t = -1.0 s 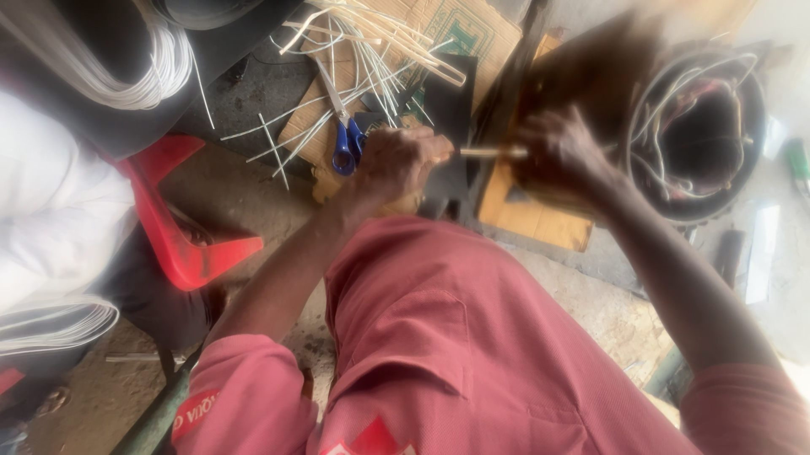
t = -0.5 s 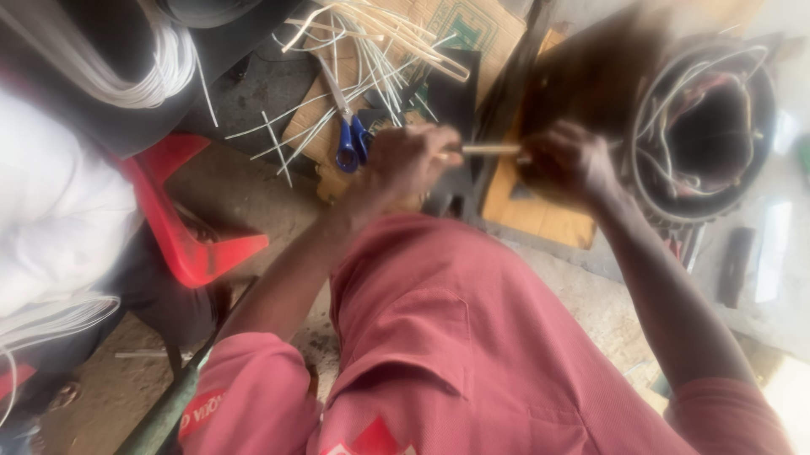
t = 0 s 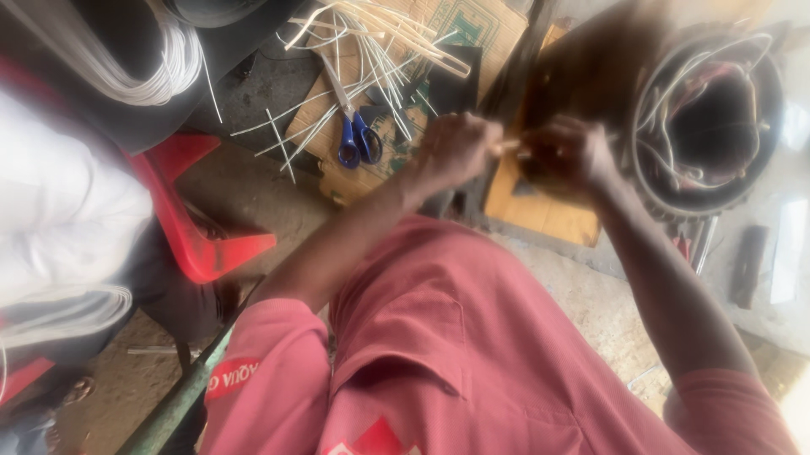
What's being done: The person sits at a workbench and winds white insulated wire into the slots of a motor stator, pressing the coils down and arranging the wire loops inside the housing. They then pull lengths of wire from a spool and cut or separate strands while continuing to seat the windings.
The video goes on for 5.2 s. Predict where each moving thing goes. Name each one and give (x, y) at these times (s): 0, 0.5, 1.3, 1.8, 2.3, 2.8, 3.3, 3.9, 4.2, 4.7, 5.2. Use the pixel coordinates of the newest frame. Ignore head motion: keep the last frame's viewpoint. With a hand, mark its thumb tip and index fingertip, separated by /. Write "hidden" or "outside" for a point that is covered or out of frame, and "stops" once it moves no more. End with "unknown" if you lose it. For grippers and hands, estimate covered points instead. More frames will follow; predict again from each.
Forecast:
white sleeved stator lead wires: (510, 147) (478, 152) (561, 144) (518, 153) (529, 146) (525, 149) (511, 148) (544, 154) stops
short cream insulation sleeve: (496, 147) (458, 152) (452, 153) (453, 157) (471, 161) (452, 150) (306, 137) (422, 196) (415, 205) (401, 210) (406, 212)
left hand: (494, 137)/(489, 147) (465, 154)/(459, 154) (468, 153)/(453, 154) (462, 156)/(445, 160) (475, 157)/(466, 152) (450, 145)/(450, 149) (304, 133)/(308, 133) (435, 192)/(437, 185) (418, 213)/(419, 199) (407, 215)/(408, 205) (413, 207)/(413, 200)
right hand: (522, 149)/(524, 146) (482, 161)/(478, 147) (475, 143)/(476, 141) (530, 145)/(542, 149) (535, 154)/(553, 135) (529, 164)/(552, 126) (518, 137)/(516, 133) (487, 165)/(480, 165) (478, 196)/(479, 193) (478, 189)/(483, 185) (479, 186)/(485, 182)

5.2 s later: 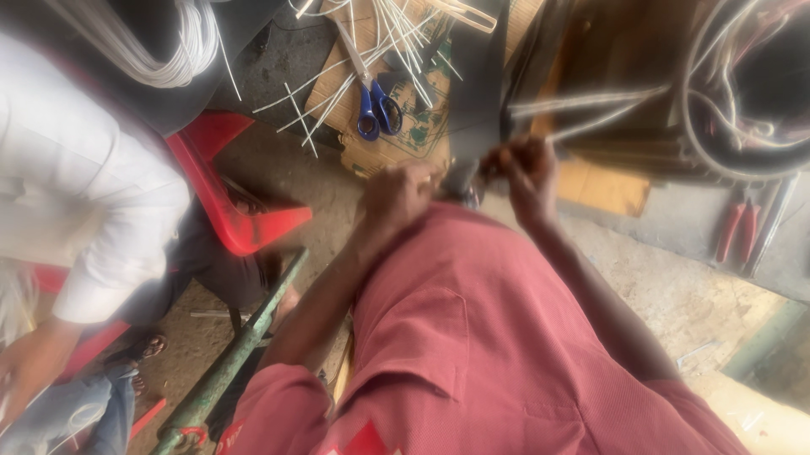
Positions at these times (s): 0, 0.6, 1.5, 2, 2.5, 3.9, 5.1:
white sleeved stator lead wires: (585, 114) (585, 112) (583, 106) (597, 102) (585, 106) (536, 106) (525, 126)
short cream insulation sleeve: (430, 181) (433, 175) (523, 135) (552, 118) (470, 159) (438, 126) (489, 120)
left hand: (437, 176)/(437, 168) (436, 173)/(444, 168) (539, 134)/(533, 126) (566, 120)/(561, 120) (481, 161)/(481, 160) (460, 126)/(457, 109) (510, 123)/(513, 123)
right hand: (507, 150)/(514, 146) (507, 144)/(512, 142) (556, 127)/(547, 127) (580, 119)/(560, 130) (588, 119)/(574, 119) (548, 218)/(547, 211) (545, 114)/(545, 106)

